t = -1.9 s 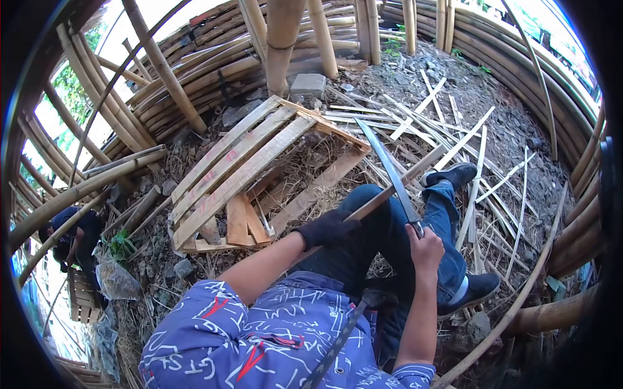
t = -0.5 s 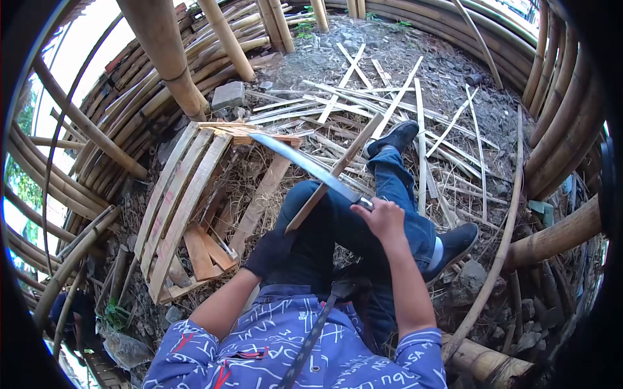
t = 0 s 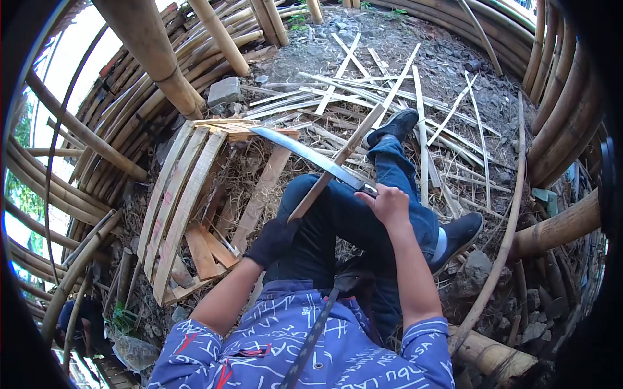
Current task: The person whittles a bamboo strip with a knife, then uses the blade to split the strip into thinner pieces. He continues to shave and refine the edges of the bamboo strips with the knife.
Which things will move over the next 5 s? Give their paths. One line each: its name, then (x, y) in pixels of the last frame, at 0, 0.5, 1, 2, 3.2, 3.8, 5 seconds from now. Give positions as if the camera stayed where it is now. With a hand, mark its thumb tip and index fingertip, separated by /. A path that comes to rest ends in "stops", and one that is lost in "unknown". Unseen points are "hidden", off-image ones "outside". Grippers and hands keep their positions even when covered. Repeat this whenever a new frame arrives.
long machete knife: (319, 160) (309, 161) (349, 134) (332, 153) (317, 154) (378, 132) (397, 120)
flat bamboo strip: (319, 186) (321, 186) (326, 190) (329, 189) (323, 184) (326, 186) (315, 205)
left hand: (296, 223)/(292, 222) (298, 221)/(296, 219) (304, 221)/(300, 220) (301, 221)/(298, 221) (299, 218)/(295, 222) (300, 220)/(295, 222) (284, 232)/(281, 232)
right hand: (354, 193)/(377, 196) (346, 198)/(372, 198) (362, 182)/(385, 190) (367, 188)/(388, 195) (357, 189)/(381, 190) (391, 180)/(406, 196) (400, 177)/(397, 203)

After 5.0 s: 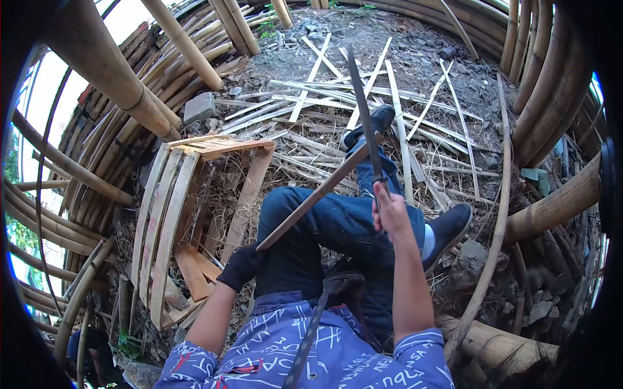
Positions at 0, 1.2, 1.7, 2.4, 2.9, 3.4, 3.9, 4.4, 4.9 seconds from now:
long machete knife: (367, 122) (384, 122) (356, 137) (357, 145) (347, 141) (311, 164) (341, 152) (342, 156) (336, 166)
flat bamboo strip: (295, 217) (295, 217) (293, 216) (290, 215) (280, 215) (283, 216) (288, 217) (289, 220) (288, 222)
right hand: (376, 181)/(376, 207) (387, 192)/(384, 217) (362, 212)/(372, 223) (362, 204)/(370, 216) (365, 194)/(375, 199) (350, 202)/(360, 203) (355, 202)/(370, 205) (366, 196)/(380, 200) (356, 202)/(371, 208)

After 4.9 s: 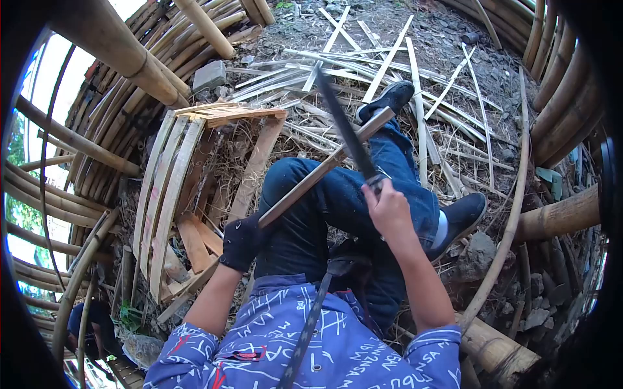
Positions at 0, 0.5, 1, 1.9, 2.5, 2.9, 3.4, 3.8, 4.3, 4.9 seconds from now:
long machete knife: (350, 138) (335, 139) (343, 145) (360, 140) (322, 162) (369, 142) (346, 155) (351, 159) (343, 163) (321, 191)
flat bamboo strip: (295, 194) (295, 195) (261, 224) (288, 210) (309, 214) (321, 190) (329, 184) (328, 185) stops
left hand: (276, 223)/(264, 217) (274, 222)/(264, 216) (240, 255)/(231, 238) (259, 248)/(251, 245) (250, 250)/(238, 241) (261, 232)/(255, 237) (278, 216)/(267, 219) (279, 217)/(268, 218) stops
right hand: (370, 179)/(385, 186) (362, 183)/(380, 188) (360, 193)/(375, 198) (372, 209)/(380, 205) (343, 216)/(355, 202) (377, 204)/(383, 198) (367, 204)/(376, 195) (372, 203)/(381, 196) (357, 210)/(367, 202) (341, 243)/(355, 225)

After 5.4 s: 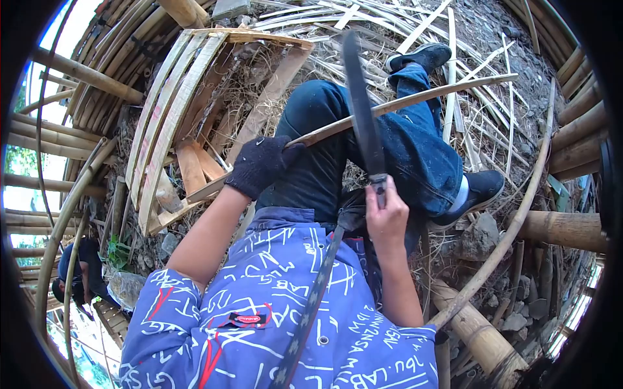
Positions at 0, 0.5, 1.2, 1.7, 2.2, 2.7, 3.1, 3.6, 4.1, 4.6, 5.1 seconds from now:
long machete knife: (365, 122) (330, 127) (328, 128) (340, 126) (344, 124) (352, 115) (381, 106) (419, 127) (391, 126) (401, 128) (392, 133)
flat bamboo strip: (350, 122) (360, 117) (353, 121) (341, 125) (324, 134) (335, 119) (364, 107) (385, 128) (396, 131) (392, 132) (380, 135)
left hand: (302, 147)/(283, 149) (302, 145)/(288, 146) (303, 146)/(287, 146) (283, 161)/(271, 154) (230, 191)/(216, 189) (292, 144)/(278, 156) (338, 126)/(320, 126) (360, 137)/(342, 133) (367, 140)/(351, 137) (361, 141)/(347, 134) (335, 153)/(327, 142)
right hand: (367, 187)/(382, 173) (356, 189)/(372, 170) (358, 191)/(371, 170) (352, 191)/(367, 170) (354, 193)/(368, 173) (366, 180)/(380, 163) (389, 173)/(405, 161) (405, 183)/(419, 174) (393, 189)/(411, 174) (393, 186)/(408, 175) (388, 191)/(402, 179)

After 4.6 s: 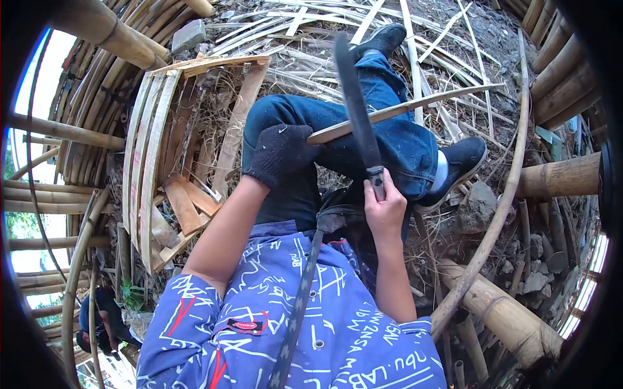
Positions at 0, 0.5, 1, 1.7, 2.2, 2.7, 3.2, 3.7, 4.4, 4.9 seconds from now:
long machete knife: (360, 121) (353, 128) (360, 115) (346, 113) (444, 134) (463, 153) (459, 149) (443, 148) (444, 156) (436, 153)
flat bamboo strip: (350, 126) (339, 133) (339, 126) (335, 109) (238, 92) (190, 102) (69, 180) hidden outside (259, 53)
left hand: (320, 144)/(307, 140) (297, 162)/(289, 152) (297, 148)/(292, 141) (281, 128)/(278, 129) (123, 133)/(144, 110) (101, 110)/(130, 116) unknown
right hand: (364, 180)/(378, 165) (361, 186)/(374, 170) (366, 182)/(380, 165) (361, 190)/(373, 172) (422, 196)/(421, 197) (435, 206)/(429, 213) (432, 204)/(428, 211) (419, 205)/(416, 210) stops

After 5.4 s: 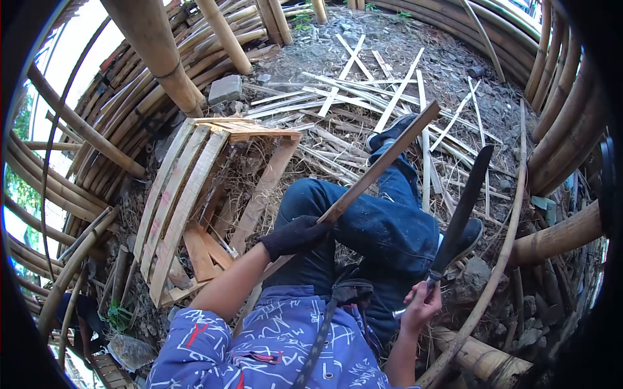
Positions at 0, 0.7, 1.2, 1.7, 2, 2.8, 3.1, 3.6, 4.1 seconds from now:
long machete knife: (457, 226) (388, 184) (349, 190) (329, 192) (333, 189) (296, 207) (310, 177) (334, 167) (319, 184)
flat bamboo strip: (341, 206) (339, 208) (337, 216) (337, 217) (329, 227) (341, 217) (340, 224) (344, 220) (344, 228)
left hand: (330, 222)/(325, 238) (332, 216)/(323, 232) (328, 236)/(331, 230) (323, 235)/(325, 239) (319, 248)/(318, 244) (329, 249)/(321, 258) (329, 235)/(324, 258) (331, 235)/(326, 258) (329, 251)/(317, 268)
right hand: (423, 278)/(422, 278) (393, 255)/(408, 243) (390, 244)/(400, 232) (374, 248)/(385, 246) (390, 226)/(398, 227) (354, 255)/(383, 245) (361, 246)/(387, 240) (371, 239)/(392, 237) (374, 246)/(396, 244)

